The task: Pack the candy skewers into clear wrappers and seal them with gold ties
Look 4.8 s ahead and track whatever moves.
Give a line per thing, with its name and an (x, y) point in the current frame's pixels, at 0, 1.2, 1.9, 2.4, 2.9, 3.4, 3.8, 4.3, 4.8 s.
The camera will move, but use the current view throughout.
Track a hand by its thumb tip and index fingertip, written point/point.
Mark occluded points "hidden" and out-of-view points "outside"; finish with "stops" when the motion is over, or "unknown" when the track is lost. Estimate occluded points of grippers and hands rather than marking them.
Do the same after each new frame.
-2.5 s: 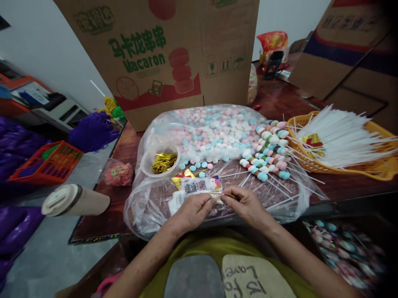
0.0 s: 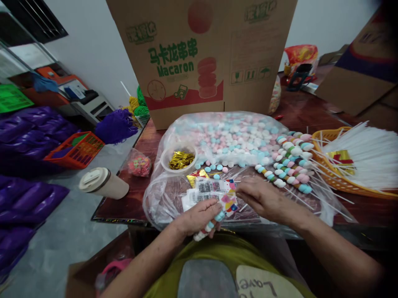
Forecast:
pastel candy skewer: (212, 223) (179, 228) (182, 213) (190, 214) (187, 222) (204, 216) (201, 223) (197, 228) (198, 222)
clear printed wrapper: (220, 213) (187, 224) (184, 209) (191, 210) (189, 216) (206, 211) (201, 219) (199, 223) (200, 218)
gold twist tie: hidden hidden hidden hidden hidden (214, 196) (203, 195) (204, 202) (209, 196)
left hand: (225, 208)/(222, 219) (201, 221)/(198, 227) (189, 193)/(189, 196) (195, 192)/(196, 193) (196, 197)/(196, 201) (211, 197)/(213, 198) (209, 201)/(210, 205) (206, 207)/(206, 210) (209, 200)/(206, 190)
right hand: (237, 196)/(237, 202) (206, 215)/(202, 217) (217, 175)/(215, 176) (210, 188)/(209, 192) (220, 173)/(219, 176) (219, 202)/(219, 209) (210, 202)/(201, 188) (206, 209)/(207, 216) (209, 202)/(215, 212)

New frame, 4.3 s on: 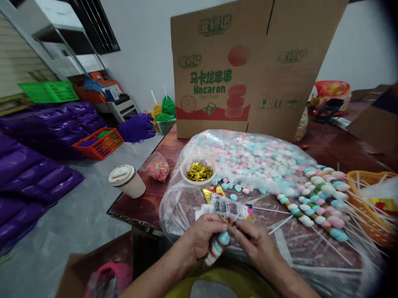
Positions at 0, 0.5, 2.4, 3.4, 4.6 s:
clear printed wrapper: hidden hidden hidden (249, 215) (262, 230)
left hand: (229, 227)/(227, 230) (235, 220)/(228, 209) (242, 203)/(238, 205) (245, 204)/(245, 201) (258, 225)/(251, 232)
right hand: (228, 229)/(228, 236) (231, 222)/(236, 234) (312, 253)/(310, 240) (257, 205)/(252, 207) (275, 221)/(282, 243)

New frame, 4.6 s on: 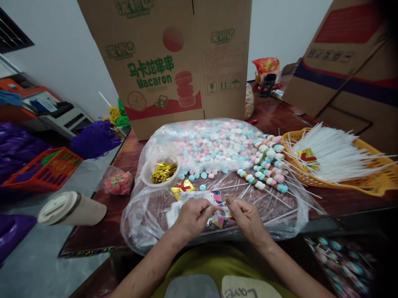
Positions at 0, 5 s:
left hand: (215, 209)/(212, 218) (175, 218)/(175, 217)

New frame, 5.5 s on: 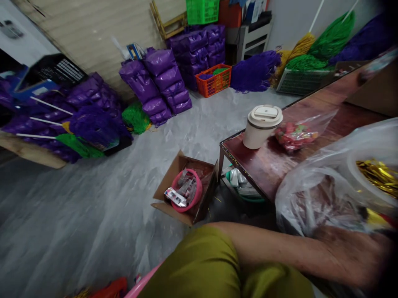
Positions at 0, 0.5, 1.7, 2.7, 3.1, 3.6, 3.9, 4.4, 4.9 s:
pastel candy skewer: hidden hidden hidden hidden outside outside outside outside (379, 265)
clear printed wrapper: hidden hidden hidden outside outside outside outside outside (388, 264)

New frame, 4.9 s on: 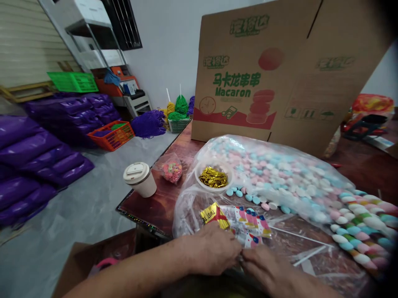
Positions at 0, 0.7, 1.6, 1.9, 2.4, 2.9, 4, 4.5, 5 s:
pastel candy skewer: (215, 248) (192, 229) (198, 242) (209, 238) (241, 246) (274, 260) (279, 280) (276, 296) (273, 293)
clear printed wrapper: (221, 240) (194, 227) (199, 238) (209, 234) (240, 241) (267, 254) (268, 269) (269, 285) (268, 284)
gold twist tie: hidden hidden hidden (226, 176) (253, 227) (286, 236) (284, 252) (289, 261) (283, 252)
left hand: (239, 260)/(237, 261) (199, 205)/(199, 210) (204, 214)/(204, 216) (215, 213)/(214, 215) (251, 219)/(247, 217) (287, 239)/(279, 239) (298, 258)/(287, 263) (300, 267)/(285, 248) (297, 243)/(285, 251)
right hand: (246, 267)/(245, 276) (216, 171)/(216, 174) unknown

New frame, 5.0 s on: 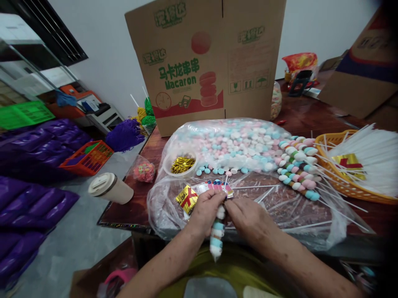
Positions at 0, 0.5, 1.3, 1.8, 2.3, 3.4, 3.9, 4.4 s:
pastel candy skewer: (218, 233) (231, 189) (218, 191) hidden hidden hidden hidden hidden
clear printed wrapper: (218, 228) (231, 189) (218, 191) hidden hidden hidden hidden hidden
clear printed wrapper: hidden hidden hidden (212, 188) (212, 188) (231, 189) (244, 197) (230, 194)
pastel candy skewer: hidden hidden hidden hidden hidden (299, 183) (299, 183) (293, 191)
left hand: (227, 190)/(226, 200) (171, 167)/(207, 176) (217, 187)/(220, 194) unknown
right hand: (231, 207)/(229, 214) (229, 192)/(230, 203) (221, 206)/(225, 219) unknown

